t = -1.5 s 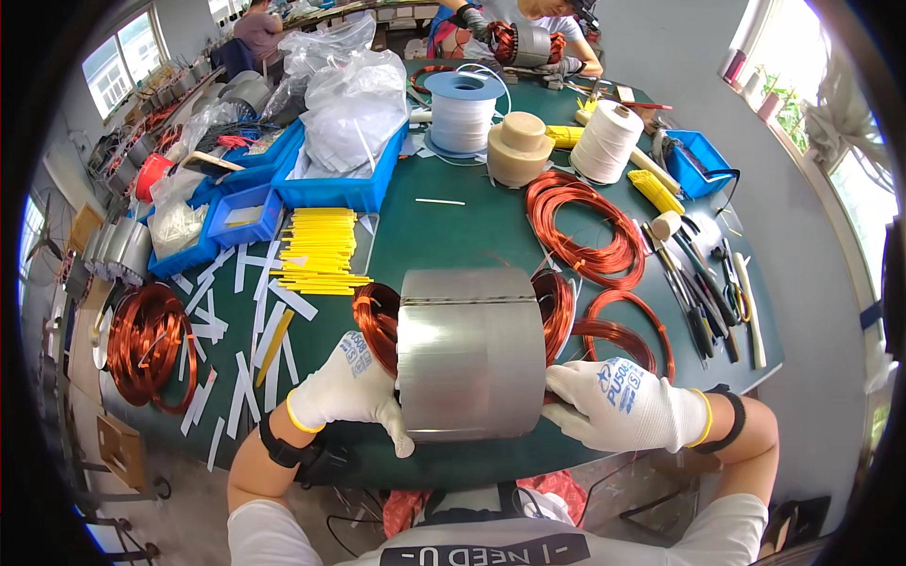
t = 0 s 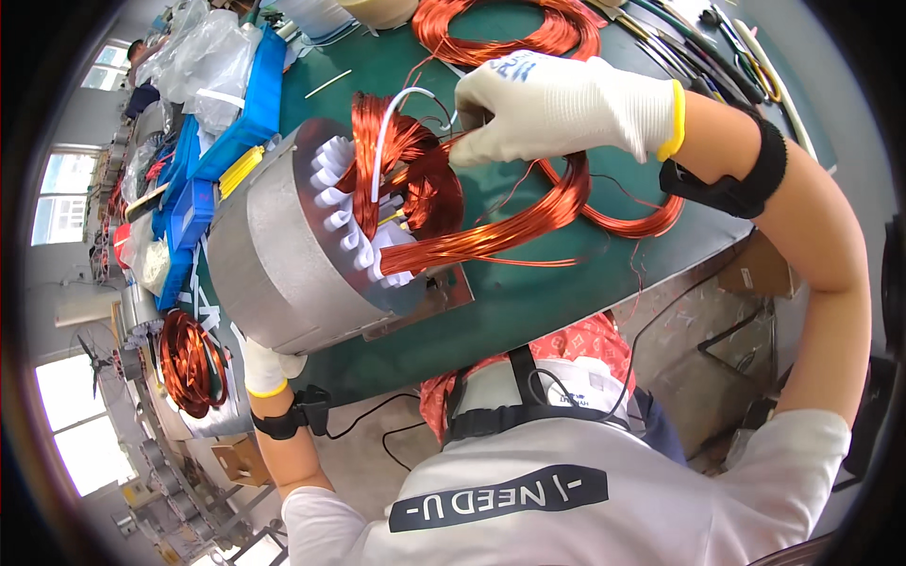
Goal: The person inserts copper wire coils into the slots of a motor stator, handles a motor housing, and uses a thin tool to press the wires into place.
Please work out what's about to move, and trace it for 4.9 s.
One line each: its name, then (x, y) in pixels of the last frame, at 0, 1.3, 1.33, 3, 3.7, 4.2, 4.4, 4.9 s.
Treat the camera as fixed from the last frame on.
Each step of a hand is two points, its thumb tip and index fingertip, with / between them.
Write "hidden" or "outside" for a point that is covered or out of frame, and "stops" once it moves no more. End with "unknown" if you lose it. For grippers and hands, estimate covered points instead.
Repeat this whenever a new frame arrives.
steel motor stator with copper windings: (314, 238) (319, 240) (321, 241) (394, 191) (390, 205) (331, 210) (326, 220) (337, 220)
thick copper wire coil: (503, 233) (503, 233) (503, 233) (347, 275) (391, 284) (379, 281) (391, 289) (385, 294)
left hand: (302, 332)/(294, 306) (294, 320)/(292, 297) (293, 321)/(292, 297) (318, 259)/(317, 240) (316, 267)/(319, 215) (301, 254)/(306, 204) (307, 256)/(303, 221) (304, 232)/(291, 198)
right hand: (469, 157)/(492, 131) (487, 155)/(401, 176) (490, 156)/(404, 177) (492, 154)/(460, 148) (429, 190)/(405, 159) (351, 235)/(334, 148) (358, 235)/(341, 153) (370, 235)/(349, 162)

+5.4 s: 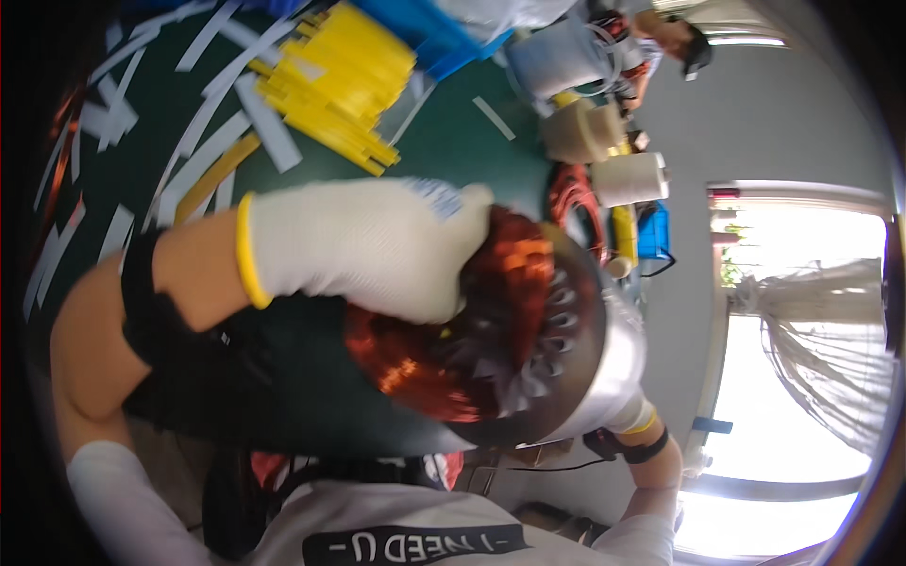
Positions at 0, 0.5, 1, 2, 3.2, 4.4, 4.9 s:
steel motor stator with copper windings: (555, 337) (540, 335) (523, 309) (482, 298) (523, 329) (535, 336) (434, 243)
thick copper wire coil: (403, 371) (368, 366) (363, 317) (499, 361) (505, 379) (423, 346) (567, 378)
left hand: (447, 288)/(447, 231) (431, 274)/(447, 218) (451, 283)/(430, 265) (487, 462)/(439, 316) (614, 385)/(634, 296) (496, 372)/(453, 349) (368, 329)/(386, 241)
right hand: (520, 339)/(528, 262) (525, 369)/(527, 274) (558, 357)/(539, 324) (532, 428)/(536, 363) (547, 425)/(540, 392) (676, 392)/(682, 359) (584, 322)/(565, 306)

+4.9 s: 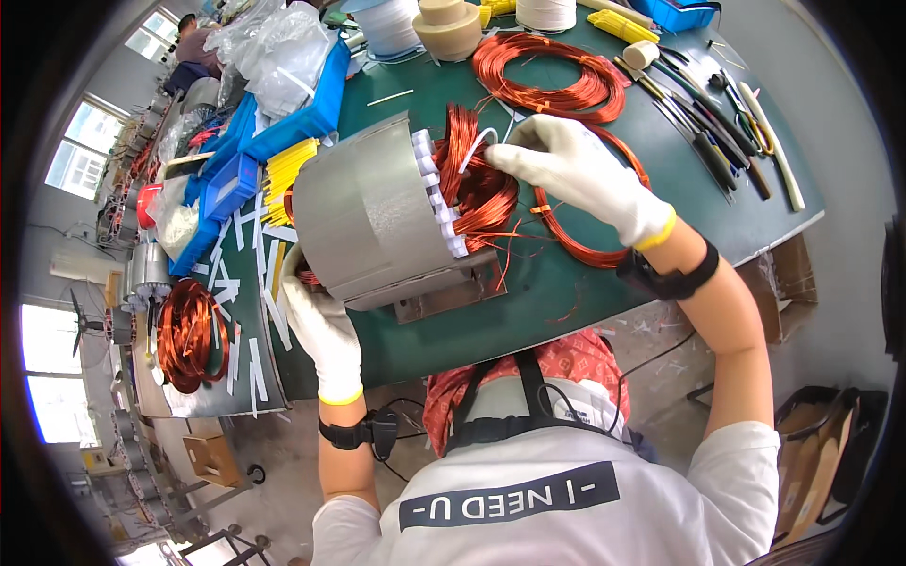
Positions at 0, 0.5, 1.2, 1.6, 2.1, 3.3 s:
steel motor stator with copper windings: (379, 212) (375, 219) (381, 216) (381, 216) (381, 216) (417, 200)
thick copper wire coil: (488, 212) (488, 212) (488, 212) (488, 212) (488, 212) (346, 265)
left hand: (280, 283)/(309, 243) (280, 287)/(302, 251) (493, 339)/(512, 308) (499, 313)/(518, 286) (519, 290)/(532, 232) (320, 253)/(340, 248)
right hand: (499, 152)/(512, 153) (521, 187)/(529, 187) (537, 323)/(526, 310) (556, 330)/(540, 319) (621, 274)/(621, 247) (488, 191)/(517, 208)

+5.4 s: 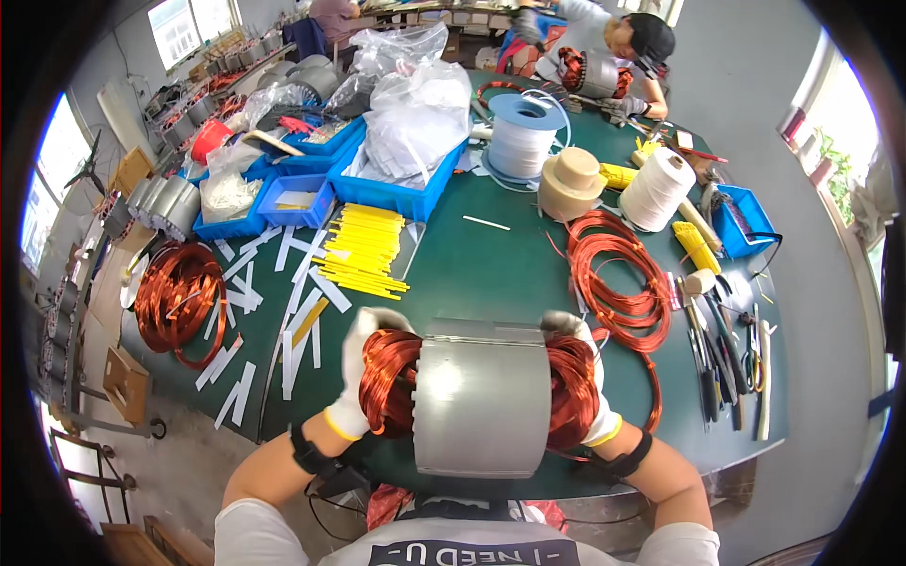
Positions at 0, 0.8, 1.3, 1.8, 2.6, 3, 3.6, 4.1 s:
steel motor stator with copper windings: (481, 399) (468, 386) (454, 371) (463, 377) (472, 391) (478, 400) (468, 366) (462, 375)
thick copper wire coil: (569, 410) (558, 404) (524, 423) (538, 425) (548, 433) (550, 442) (536, 424) (534, 431)
left hand: (361, 311)/(398, 318) (412, 348)/(386, 301) (408, 358)/(412, 331) (425, 382)/(428, 335) (423, 384)/(424, 344) (424, 380)/(422, 350) (415, 365)/(426, 324) (418, 367)/(428, 336)
right hand: (564, 353)/(541, 327) (562, 363)/(554, 330) (529, 376)/(537, 348) (525, 377)/(529, 345) (529, 391)/(525, 346) (529, 392)/(538, 347) (525, 374)/(526, 350) (525, 379)/(524, 351)

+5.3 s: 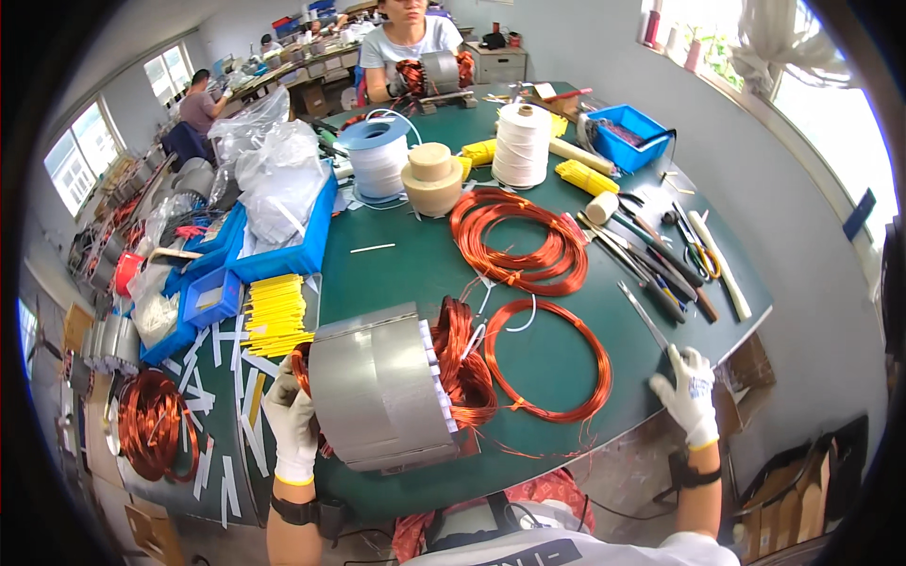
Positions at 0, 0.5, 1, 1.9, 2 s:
thin flat metal tool: (647, 320) (672, 350) (682, 272) (734, 302) (739, 312)
left hand: (315, 381)/(311, 387) (329, 386)/(324, 393) (351, 401)/(352, 396) (341, 396)/(343, 389) (341, 398)/(343, 390)
right hand: (660, 383)/(680, 350) (694, 391)/(690, 372) (665, 313)/(665, 303) (711, 310)/(705, 300) (712, 313)/(706, 303)

